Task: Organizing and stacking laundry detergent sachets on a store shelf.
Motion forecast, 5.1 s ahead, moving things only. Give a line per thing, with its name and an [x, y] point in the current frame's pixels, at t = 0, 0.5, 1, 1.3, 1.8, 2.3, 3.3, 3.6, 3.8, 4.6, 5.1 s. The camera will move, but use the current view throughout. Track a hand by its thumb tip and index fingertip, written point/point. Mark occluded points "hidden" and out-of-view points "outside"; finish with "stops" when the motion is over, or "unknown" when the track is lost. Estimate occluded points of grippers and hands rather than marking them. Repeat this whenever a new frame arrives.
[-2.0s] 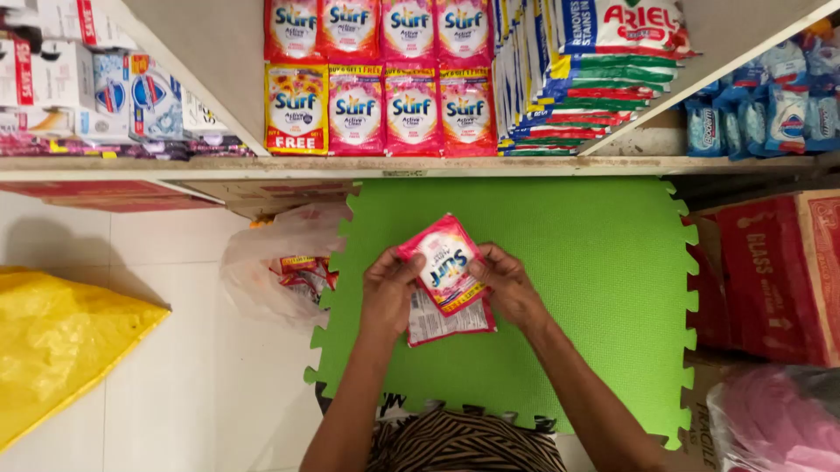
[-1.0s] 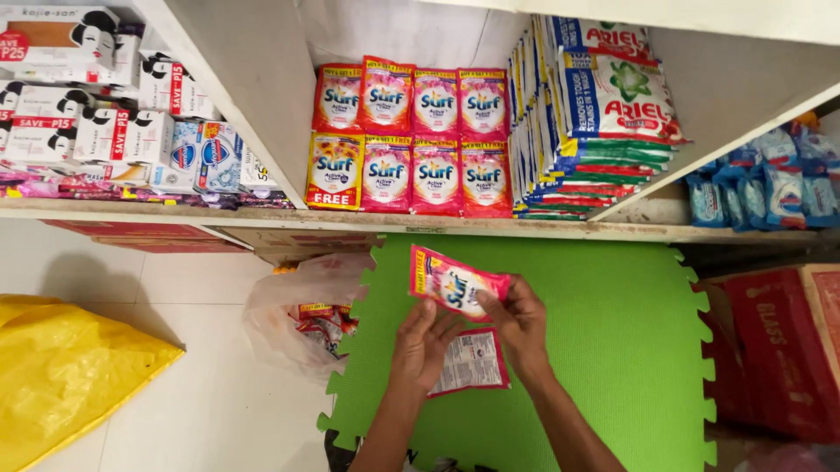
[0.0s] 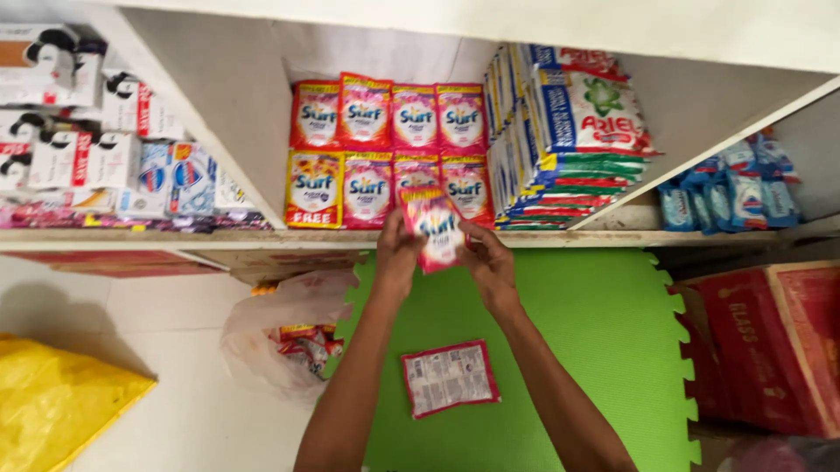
pink Surf detergent sachet: [436, 229] [456, 180] [458, 182] [460, 181] [476, 193] stops
pink Surf detergent sachet: [449, 378] [449, 378] [449, 378] [449, 378] [452, 392] [461, 365] [465, 369] [446, 349] [437, 334] [428, 213] [429, 193]
left hand: [425, 239]/[414, 208] [438, 180]/[437, 132] [484, 220]/[472, 179] [471, 231]/[466, 182] [440, 383]/[439, 362] [413, 351]/[432, 337] [442, 381]/[405, 341] [435, 343]/[438, 337] [419, 318]/[421, 307] [414, 222]/[397, 180] [409, 197]/[415, 166]
right hand: [456, 251]/[459, 225] [465, 232]/[474, 209] [460, 317]/[456, 298] [461, 359]/[449, 338] [472, 421]/[458, 394] [476, 366]/[470, 365] [485, 358]/[478, 342] [464, 340]/[454, 313] [455, 337]/[455, 286] [454, 230]/[445, 195] [446, 196]/[443, 165]

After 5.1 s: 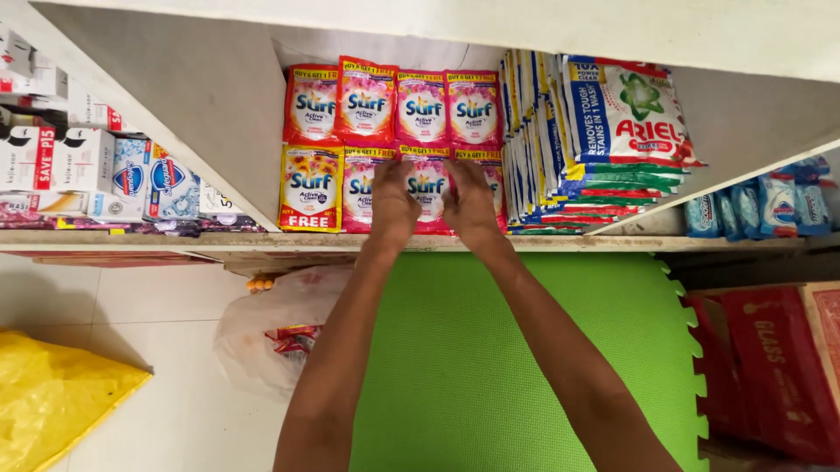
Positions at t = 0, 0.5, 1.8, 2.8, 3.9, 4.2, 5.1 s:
pink Surf detergent sachet: [428, 190] [427, 182] [408, 182] stops
left hand: [407, 193]/[413, 161] [439, 203]/[427, 173] [366, 117]/[323, 92] [328, 219]/[324, 183] [385, 114]/[378, 81] [386, 121]/[366, 81] [383, 118]/[371, 108]
right hand: [445, 194]/[442, 161] [449, 211]/[446, 181] [435, 344]/[424, 319] [437, 348]/[426, 324] [424, 350]/[416, 326] stops

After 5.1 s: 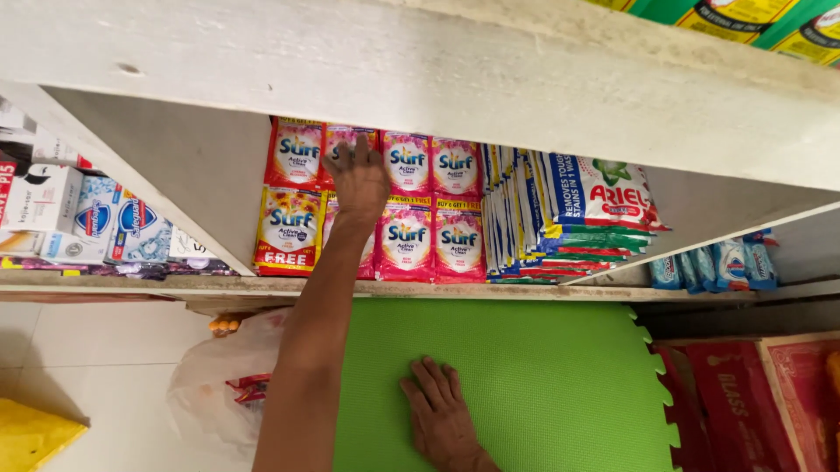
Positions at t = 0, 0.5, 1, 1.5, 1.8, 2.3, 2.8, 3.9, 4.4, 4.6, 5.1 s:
left hand: [379, 166]/[369, 155] [354, 153]/[351, 151] [343, 154]/[343, 159] [353, 150]/[348, 138] [368, 174]/[354, 154] [385, 157]/[372, 128] [386, 222]/[370, 190] [355, 392]/[332, 369] [363, 389]/[336, 365] [365, 390]/[338, 366] [355, 401]/[331, 374]
right hand: [416, 408]/[407, 381] [416, 409]/[407, 382] [416, 406]/[408, 381] [415, 408]/[406, 379] [414, 406]/[407, 378] [415, 404]/[408, 377] [416, 404]/[408, 377] [429, 418]/[419, 388] [565, 386]/[573, 366] [629, 406]/[651, 389] [669, 417]/[694, 397]

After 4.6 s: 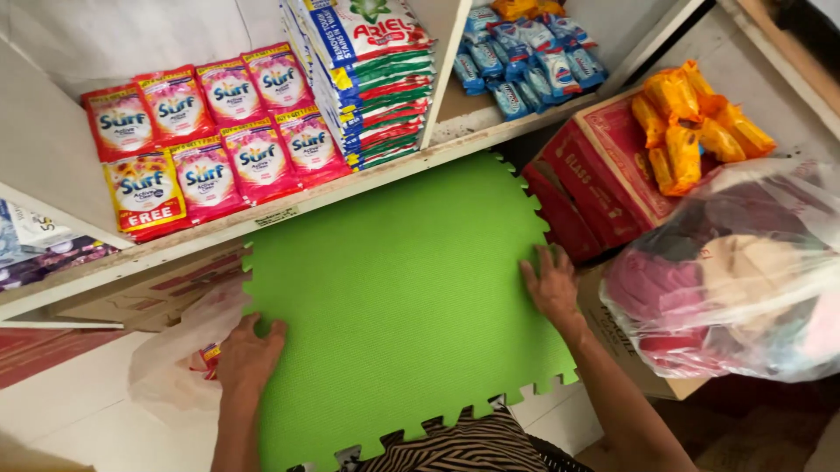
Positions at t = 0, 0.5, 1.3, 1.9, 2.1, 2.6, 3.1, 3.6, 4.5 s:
left hand: [281, 323]/[255, 315] [280, 339]/[255, 327] [303, 349]/[275, 336] [288, 353]/[255, 335] [284, 287]/[283, 279] [277, 256]/[269, 237] [207, 345]/[208, 340] [291, 353]/[296, 348] [249, 403]/[249, 404]
right hand: [523, 265]/[538, 246] [545, 257]/[563, 236] [330, 291]/[321, 272] [319, 306]/[308, 290] [317, 308]/[306, 291] [311, 311]/[300, 293] [286, 296]/[272, 283] [203, 345]/[220, 332] [209, 371]/[204, 357]

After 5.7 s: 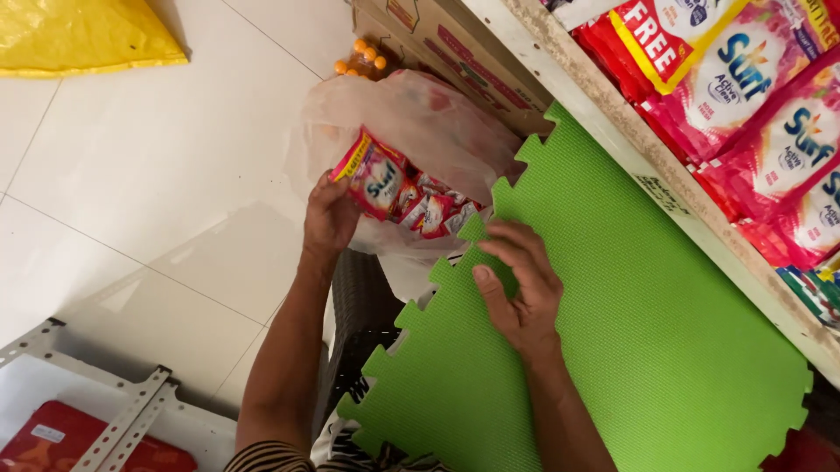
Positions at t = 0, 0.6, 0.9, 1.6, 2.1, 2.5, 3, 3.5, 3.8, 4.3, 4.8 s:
translucent plastic bag of sachets: [400, 170] [400, 170] [400, 170] [400, 170] [400, 170] [400, 170] [422, 149] [404, 147] stops
pink Surf detergent sachet: [373, 174] [488, 235] [521, 212] [539, 202] [511, 183] [536, 172] [550, 168] [541, 168] [537, 163] stops
crumpled pink Surf detergent sachet: hidden hidden [373, 175] [363, 185] [406, 185] [520, 230] [534, 227] [526, 231] stops
left hand: [342, 180]/[349, 164] [392, 135]/[406, 141] [376, 177]/[356, 158] [350, 203]/[363, 171] [402, 202]/[410, 176] [344, 144]/[350, 140] [427, 72]/[424, 59] [381, 111]/[362, 123] [374, 102]/[376, 100] [374, 99]/[374, 102] [359, 81]/[367, 81]
right hand: [477, 263]/[485, 243] [519, 261]/[518, 235] [530, 251]/[536, 224] [535, 251]/[554, 222] [476, 252]/[491, 207] [529, 245]/[537, 219] [552, 248]/[561, 209] [548, 249]/[556, 212] stops

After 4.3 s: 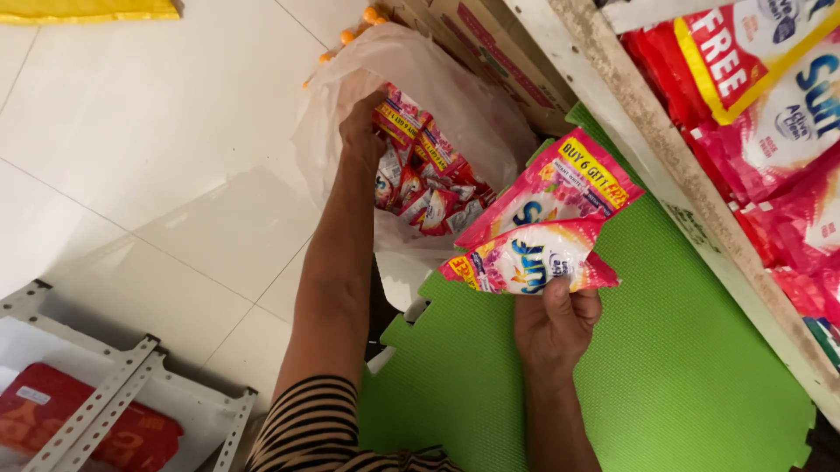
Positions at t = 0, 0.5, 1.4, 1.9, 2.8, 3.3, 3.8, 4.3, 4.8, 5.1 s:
pink Surf detergent sachet: [554, 190] [553, 188] [552, 191] [549, 188] [562, 195] [537, 263] [573, 319] [568, 307] stops
crumpled pink Surf detergent sachet: [535, 258] [537, 256] [537, 260] [529, 260] [552, 258] [584, 295] [614, 348] stops
bunch of Surf detergent sachets: [399, 115] [393, 116] [406, 110] [401, 107] [323, 227] [523, 422] [514, 397] stops
left hand: [383, 90]/[382, 93] [368, 69]/[376, 69] [425, 102]/[389, 86] [399, 87]/[398, 74] [315, 252]/[312, 229] outside/[519, 464] [516, 332]/[514, 291] [432, 119]/[414, 105] [438, 106]/[419, 115] [439, 107]/[436, 111]
right hand: [558, 285]/[569, 247] [561, 285]/[572, 244] [562, 284]/[570, 246] [557, 285]/[568, 248] [584, 274]/[588, 235] [615, 312]/[595, 279] [614, 361]/[609, 344] [609, 358]/[614, 337] [613, 360]/[615, 342] [610, 364]/[613, 350]

